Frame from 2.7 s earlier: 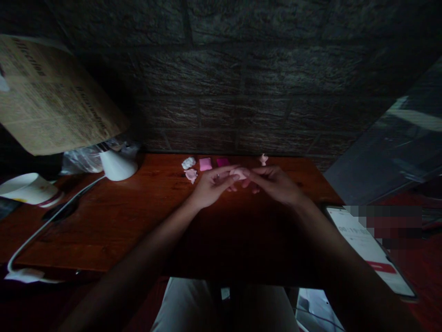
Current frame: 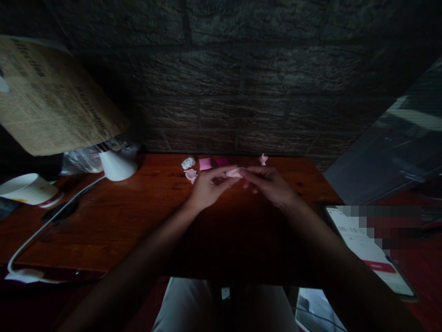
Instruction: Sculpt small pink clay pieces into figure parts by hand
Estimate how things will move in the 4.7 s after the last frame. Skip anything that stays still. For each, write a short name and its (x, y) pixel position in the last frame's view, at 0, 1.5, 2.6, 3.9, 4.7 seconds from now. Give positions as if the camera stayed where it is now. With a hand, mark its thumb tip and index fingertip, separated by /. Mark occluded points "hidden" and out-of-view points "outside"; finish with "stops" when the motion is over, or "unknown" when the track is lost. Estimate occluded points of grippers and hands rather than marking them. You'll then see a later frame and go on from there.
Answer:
right hand: (239, 171)/(235, 178) (237, 172)/(233, 173) (240, 172)/(241, 177) (240, 170)/(241, 181) (238, 172)/(245, 184)

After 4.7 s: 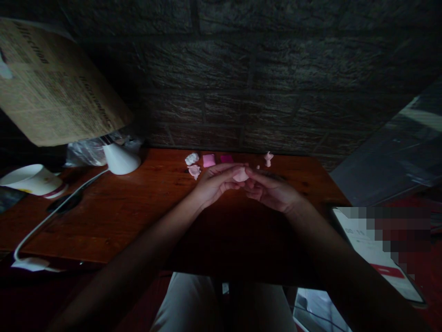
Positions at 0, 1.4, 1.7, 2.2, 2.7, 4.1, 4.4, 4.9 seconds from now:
pale pink clay piece: (240, 174) (246, 166) (244, 168) (243, 167) (244, 167) (242, 180) (241, 177) (244, 171)
left hand: (240, 169)/(246, 166) (241, 169)/(243, 160) (239, 169)/(243, 163) (242, 177)/(244, 162) (242, 177)/(247, 164) (245, 186)/(251, 176) (244, 184)/(249, 174) (242, 170)/(246, 163)
right hand: (245, 169)/(251, 182) (245, 173)/(241, 167) (243, 174)/(240, 171) (246, 171)/(244, 172) (245, 169)/(243, 169) (245, 180)/(244, 179) (245, 178)/(244, 178) (245, 176)/(241, 173)

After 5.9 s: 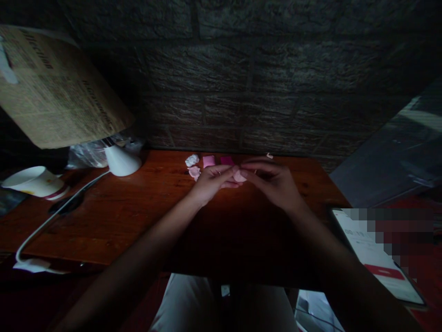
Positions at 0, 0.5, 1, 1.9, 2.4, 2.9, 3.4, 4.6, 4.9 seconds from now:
left hand: (240, 169)/(242, 171) (242, 173)/(244, 167) (240, 171)/(243, 164) (244, 178)/(244, 170) (243, 177)/(244, 170) (245, 178)/(244, 170) (243, 176)/(244, 169) stops
right hand: (242, 173)/(240, 170) (244, 172)/(241, 168) (248, 166)/(248, 162) (243, 175)/(243, 165) (244, 174)/(243, 164) (244, 175)/(241, 165) (246, 173)/(244, 165) (245, 169)/(242, 169) (245, 167)/(242, 169)

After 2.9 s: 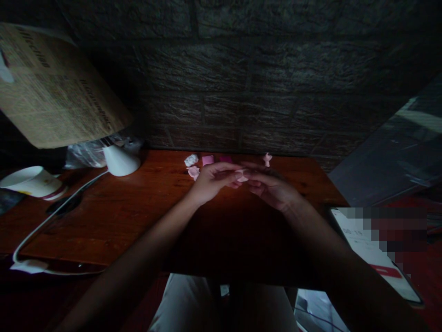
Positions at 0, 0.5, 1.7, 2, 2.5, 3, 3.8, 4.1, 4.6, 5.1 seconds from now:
pale pink clay piece: (241, 176) (243, 174) (243, 174) (242, 174) (243, 170) (246, 168) (243, 169) stops
left hand: (245, 177)/(244, 170) (242, 176)/(244, 169) (244, 173)/(247, 166) (244, 174)/(245, 166) (246, 175)/(242, 159) (240, 179)/(247, 172) (241, 179)/(249, 170) (243, 178)/(242, 155) (247, 178)/(243, 160) (245, 178)/(243, 161)
right hand: (243, 175)/(240, 165) (245, 172)/(244, 165) (244, 169)/(242, 169) (244, 167)/(241, 168) (246, 163)/(245, 165) (251, 160)/(248, 163) (246, 162)/(245, 163) (248, 162)/(247, 159) (249, 163)/(248, 156) (247, 164)/(244, 158)

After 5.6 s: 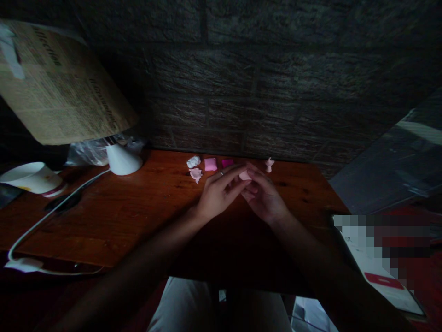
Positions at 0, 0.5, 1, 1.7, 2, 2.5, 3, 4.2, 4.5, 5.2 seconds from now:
left hand: (246, 182)/(252, 167) (246, 184)/(248, 165) (248, 184)/(251, 166) (248, 181)/(248, 163) (248, 181)/(248, 166) (247, 181)/(248, 164) (247, 180)/(248, 165) (245, 175)/(241, 157) (245, 175)/(244, 160) (248, 178)/(247, 166)

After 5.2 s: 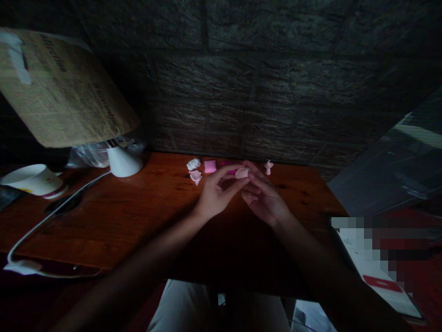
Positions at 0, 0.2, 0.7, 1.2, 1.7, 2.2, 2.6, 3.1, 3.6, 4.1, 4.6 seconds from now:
pale pink clay piece: (242, 173) (243, 175) (244, 184) (246, 179) (246, 177) (243, 173) (247, 174) (246, 178) (247, 178) (246, 181) (248, 183)
left hand: (247, 182)/(246, 169) (249, 186)/(248, 165) (249, 195)/(250, 177) (245, 189)/(249, 172) (242, 185)/(248, 170) (242, 181)/(244, 170) (243, 182)/(246, 173) (243, 185)/(248, 176) (245, 188)/(248, 172) (245, 188)/(251, 176) (250, 191)/(253, 177)
right hand: (246, 177)/(246, 165) (247, 177)/(247, 165) (247, 181)/(247, 179) (248, 176)/(247, 174) (249, 172)/(249, 172) (248, 176)/(247, 167) (245, 177)/(246, 168) (247, 180)/(247, 171) stops

